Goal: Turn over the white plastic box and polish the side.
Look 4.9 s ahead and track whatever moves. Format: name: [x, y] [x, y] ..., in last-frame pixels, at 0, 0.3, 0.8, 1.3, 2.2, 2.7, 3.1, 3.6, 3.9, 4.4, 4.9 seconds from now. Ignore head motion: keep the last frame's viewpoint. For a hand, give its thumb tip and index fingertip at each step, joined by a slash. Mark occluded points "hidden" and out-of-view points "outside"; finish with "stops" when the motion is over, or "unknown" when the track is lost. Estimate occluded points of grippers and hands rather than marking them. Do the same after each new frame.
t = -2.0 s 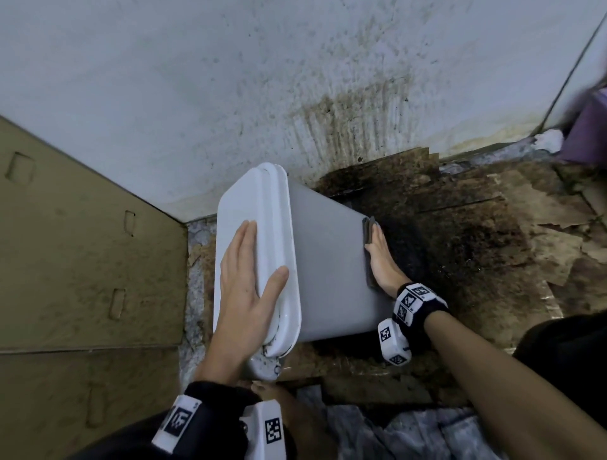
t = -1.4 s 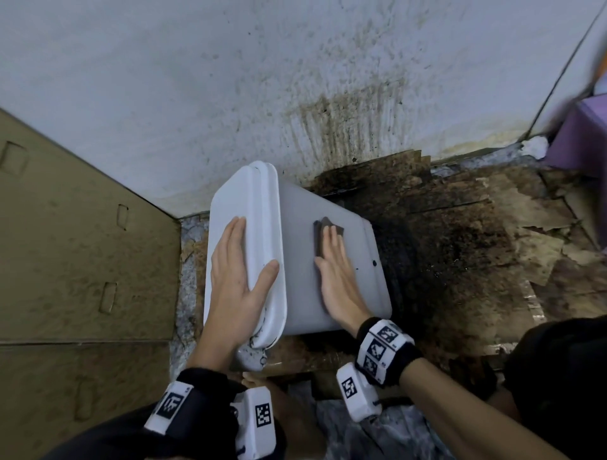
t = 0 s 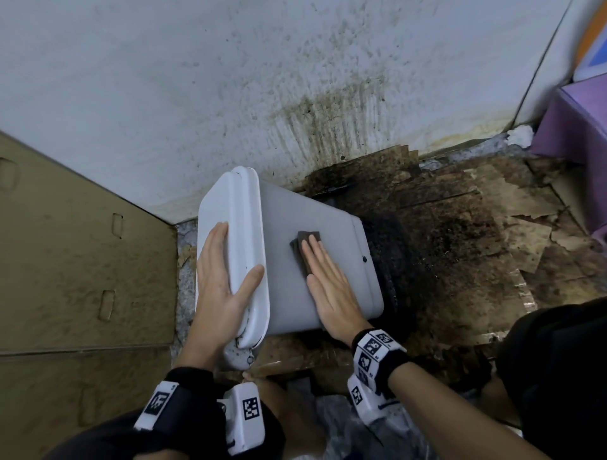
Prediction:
dark folded sandpaper: [304, 247] [352, 256] [281, 257] [353, 258] [354, 259] [324, 255] [291, 249] [339, 252] [286, 240] [354, 255] [286, 245]
right hand: [312, 274]/[308, 243] [348, 274]/[354, 251] [285, 290]/[281, 255] [350, 277]/[355, 253] [353, 280]/[355, 257] [317, 282]/[322, 251] [297, 281]/[291, 247] [329, 269]/[339, 244] [283, 268]/[284, 234] [349, 283]/[355, 253] [285, 278]/[281, 244]

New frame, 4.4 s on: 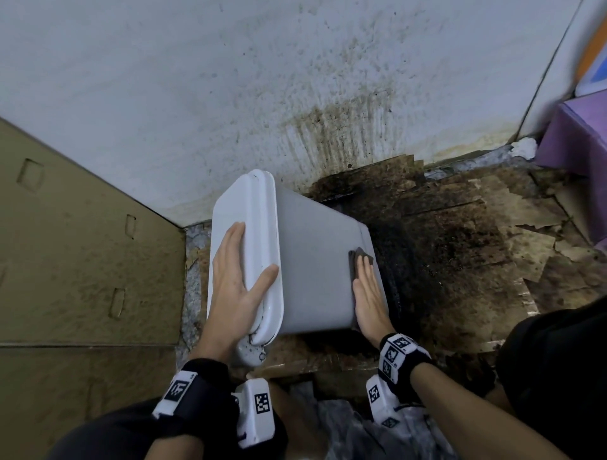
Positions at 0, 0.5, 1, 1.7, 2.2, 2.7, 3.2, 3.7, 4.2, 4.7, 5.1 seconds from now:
dark folded sandpaper: [359, 260] [295, 246] [353, 256] [309, 247] [332, 259] [328, 254] [322, 256] [305, 259] [349, 263] [313, 257] [337, 249]
left hand: [271, 264]/[241, 225] [271, 265]/[240, 226] [270, 265]/[241, 225] [267, 266]/[238, 228] [269, 265]/[239, 226] [270, 264]/[240, 226] [269, 262]/[240, 225] [264, 265]/[236, 227] [273, 263]/[244, 223] [278, 263]/[247, 222] [276, 244]/[267, 213]
right hand: [354, 287]/[361, 257] [294, 278]/[290, 245] [349, 275]/[354, 249] [314, 279]/[314, 248] [325, 282]/[333, 253] [335, 282]/[333, 253] [315, 284]/[323, 250] [314, 294]/[310, 260] [339, 281]/[349, 257] [318, 281]/[318, 257] [348, 230]/[333, 220]

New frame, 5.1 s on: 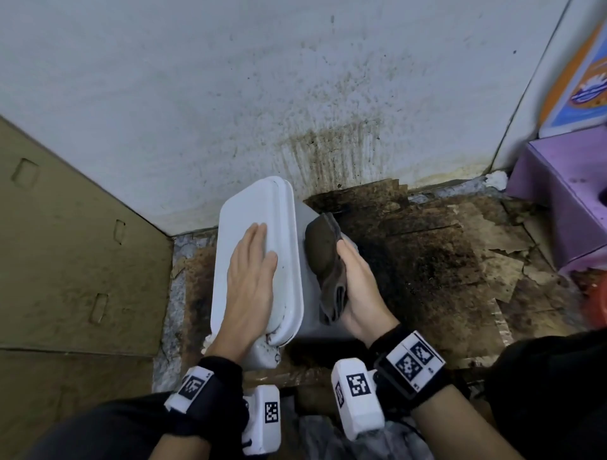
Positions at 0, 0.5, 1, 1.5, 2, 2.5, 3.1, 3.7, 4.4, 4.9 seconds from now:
white plastic lidded bin: [278, 269] [300, 267] [323, 267] [330, 266] [330, 266] [331, 267] [331, 264] [339, 264] [338, 264] [331, 262]
dark folded sandpaper: [325, 261] [346, 246] [370, 237] [378, 237] [383, 220] [345, 216] [380, 229] [394, 241] [395, 224] [383, 176]
left hand: [270, 253]/[262, 224] [323, 251]/[317, 215] [278, 241]/[259, 217] [295, 250]/[293, 244] [293, 248]/[285, 237] [290, 248]/[282, 237] [293, 248]/[279, 238] [311, 247]/[306, 234] [296, 262]/[294, 263] [290, 282]/[283, 299]
right hand: [337, 243]/[323, 234] [350, 260]/[350, 232] [367, 253]/[374, 221] [378, 254]/[383, 224] [391, 242]/[391, 209] [347, 243]/[347, 207] [378, 231]/[380, 211] [393, 249]/[394, 225] [400, 207]/[410, 191] [393, 169]/[380, 165]

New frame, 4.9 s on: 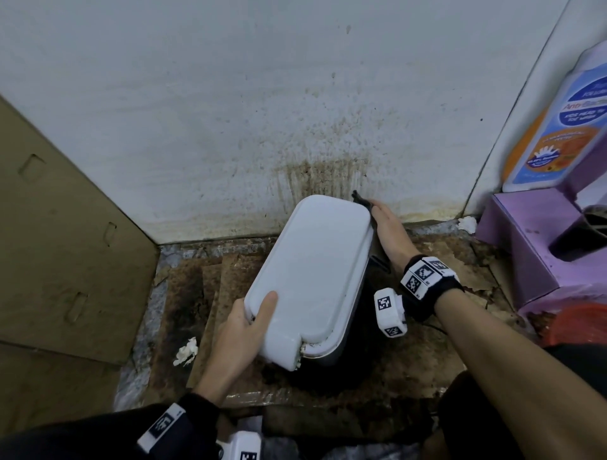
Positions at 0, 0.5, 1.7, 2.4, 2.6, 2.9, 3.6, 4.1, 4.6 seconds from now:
white plastic lidded bin: [312, 280] [320, 281] [333, 289] [311, 287] [285, 288] [273, 287] [270, 287] [266, 283] [266, 278]
dark folded sandpaper: [365, 209] [404, 231] [424, 270] [405, 261] [372, 277] [361, 275] [294, 238] [280, 244] [305, 258]
left hand: [273, 293]/[265, 310] [261, 272]/[259, 275] [268, 260]/[247, 263] [328, 263]/[305, 234] [348, 267]/[318, 228] [323, 269]/[294, 224] [261, 264]/[248, 228] [247, 261]/[237, 225] [252, 260]/[227, 224]
right hand: [374, 204]/[363, 199] [418, 239]/[412, 226] [438, 275]/[432, 262] [416, 267]/[406, 263] [387, 260]/[384, 252] [377, 255]/[366, 250] [290, 262]/[301, 235] [285, 260]/[289, 228] [309, 271]/[316, 246]

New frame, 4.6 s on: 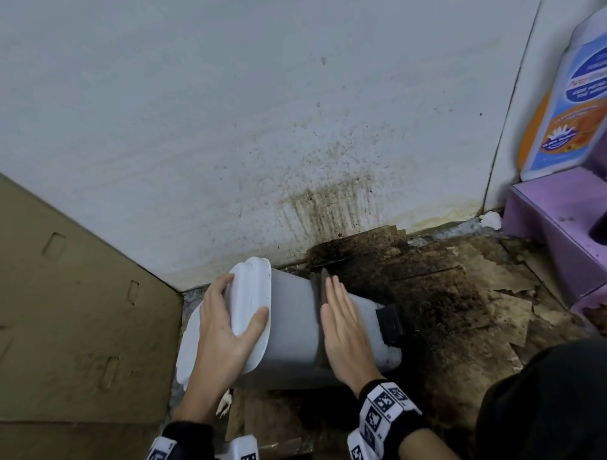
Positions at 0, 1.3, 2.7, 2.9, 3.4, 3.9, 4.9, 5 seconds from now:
dark folded sandpaper: [321, 294] [279, 277] [350, 308] [306, 295] [348, 308] [280, 271] [316, 298] [339, 300]
left hand: [263, 312]/[234, 276] [266, 313]/[238, 280] [251, 316]/[226, 282] [256, 315]/[228, 281] [263, 313]/[234, 280] [268, 311]/[238, 279] [257, 309]/[231, 278] [259, 310]/[232, 277]
right hand: [327, 307]/[329, 278] [284, 302]/[282, 267] [352, 326]/[356, 298] [302, 313]/[305, 281] [355, 311]/[353, 288] [286, 297]/[281, 266] [323, 310]/[324, 280] [344, 314]/[346, 288]

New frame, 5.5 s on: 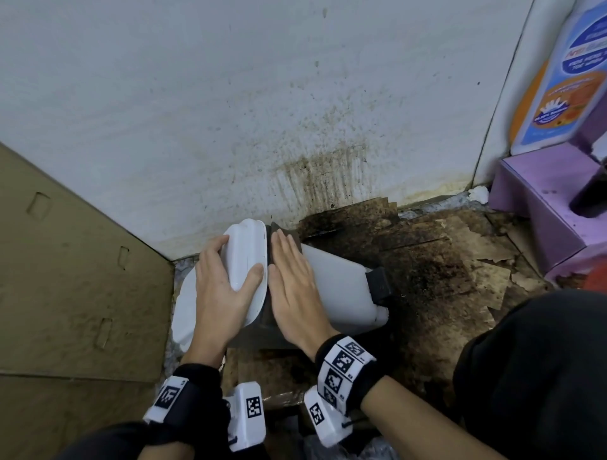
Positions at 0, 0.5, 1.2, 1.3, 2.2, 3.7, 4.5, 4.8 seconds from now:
white plastic lidded bin: [273, 289] [271, 289] [274, 289] [273, 290] [274, 290] [305, 286] [345, 281] [344, 287]
dark folded sandpaper: [275, 239] [339, 267] [313, 264] [329, 270] [340, 272] [373, 236] [427, 279] [414, 296]
left hand: [257, 266]/[228, 239] [254, 266]/[226, 238] [259, 268]/[229, 237] [258, 268]/[229, 238] [258, 265]/[230, 237] [262, 261]/[238, 244] [285, 265]/[258, 273] [283, 259]/[260, 263]
right hand: [275, 267]/[276, 234] [345, 279]/[347, 258] [320, 257]/[313, 240] [335, 259]/[328, 248] [339, 290]/[346, 266] [376, 231]/[376, 208] [431, 239]/[444, 230] [425, 263]/[445, 253]

